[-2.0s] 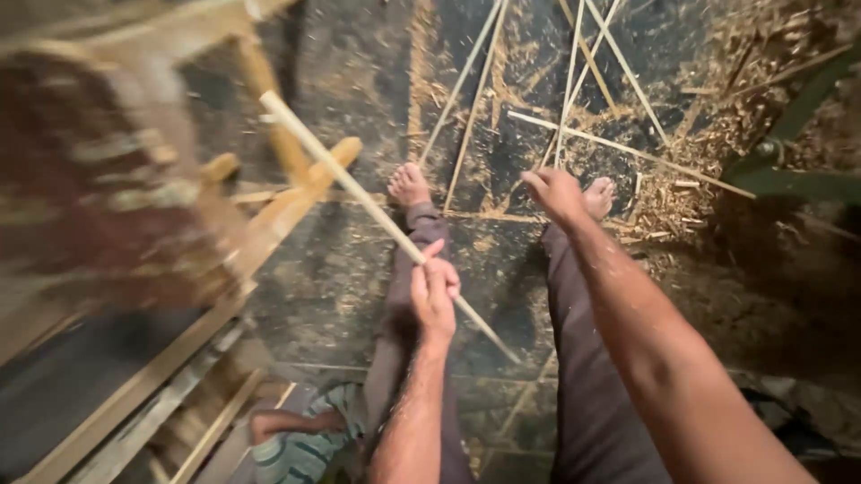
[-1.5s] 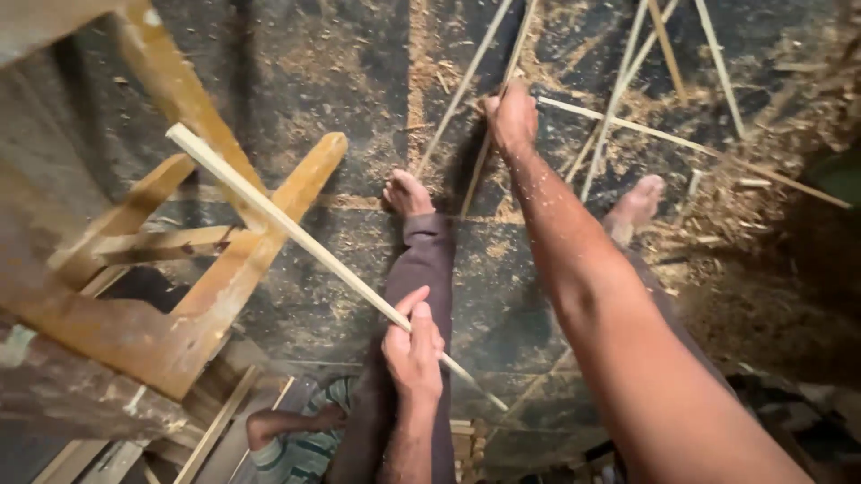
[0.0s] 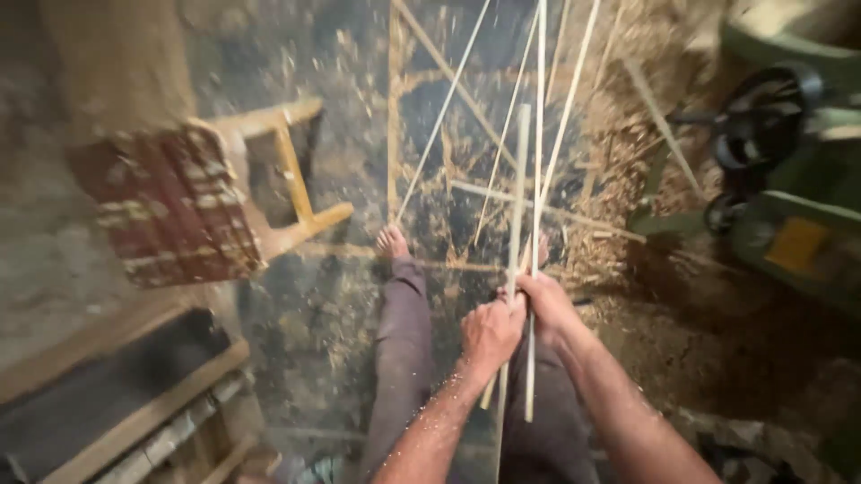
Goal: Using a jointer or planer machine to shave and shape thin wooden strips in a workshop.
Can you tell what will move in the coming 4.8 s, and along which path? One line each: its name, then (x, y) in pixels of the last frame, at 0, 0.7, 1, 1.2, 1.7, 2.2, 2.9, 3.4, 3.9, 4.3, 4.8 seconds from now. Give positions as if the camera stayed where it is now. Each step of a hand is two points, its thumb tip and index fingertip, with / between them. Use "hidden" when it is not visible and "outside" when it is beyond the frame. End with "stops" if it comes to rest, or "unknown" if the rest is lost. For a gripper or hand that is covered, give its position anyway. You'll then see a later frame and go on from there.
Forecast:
bundle of long thin pale wooden strips: (525, 249) (507, 289) (606, 337) outside outside outside outside outside (659, 477) (663, 454) (645, 444)
left hand: (518, 300)/(506, 316) (477, 242)/(494, 248) (626, 371)/(629, 387) outside unknown
right hand: (512, 278)/(505, 281) (540, 445)/(536, 436) outside outside outside outside outside outside (792, 462)/(814, 473) (747, 461)/(801, 434) (753, 453)/(791, 417)

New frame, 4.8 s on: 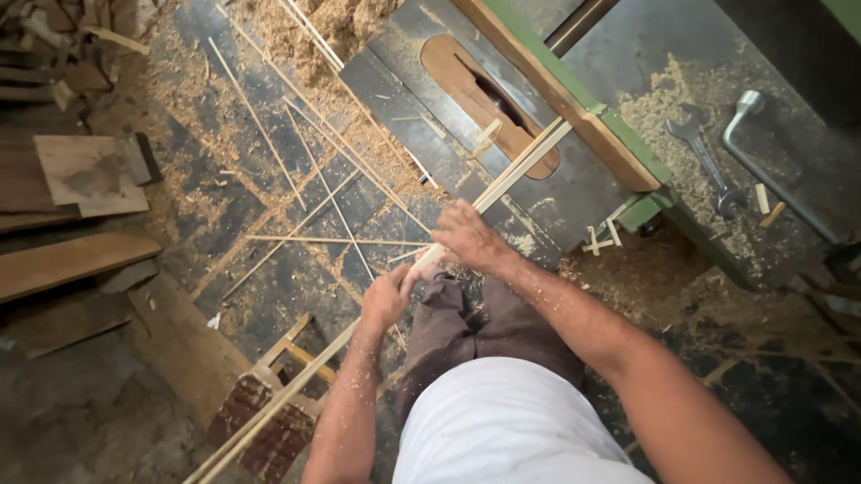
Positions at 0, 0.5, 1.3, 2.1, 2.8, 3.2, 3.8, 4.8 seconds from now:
bundle of long thin pale wooden strips: (381, 304) (368, 296) (362, 300) (363, 299) (354, 315) (362, 319) (364, 303) (364, 299)
left hand: (415, 273)/(412, 268) (406, 270)/(404, 268) (407, 271)/(405, 261) (405, 264)/(403, 254) (407, 261)/(404, 255) (419, 267)/(418, 258) (417, 260)/(415, 258) (414, 255)/(413, 257)
right hand: (439, 262)/(432, 234) (461, 227)/(445, 216) (468, 221)/(450, 205) (463, 214)/(448, 202) (464, 209)/(443, 199) (460, 234)/(445, 220) (475, 214)/(461, 202) (470, 210)/(458, 198)

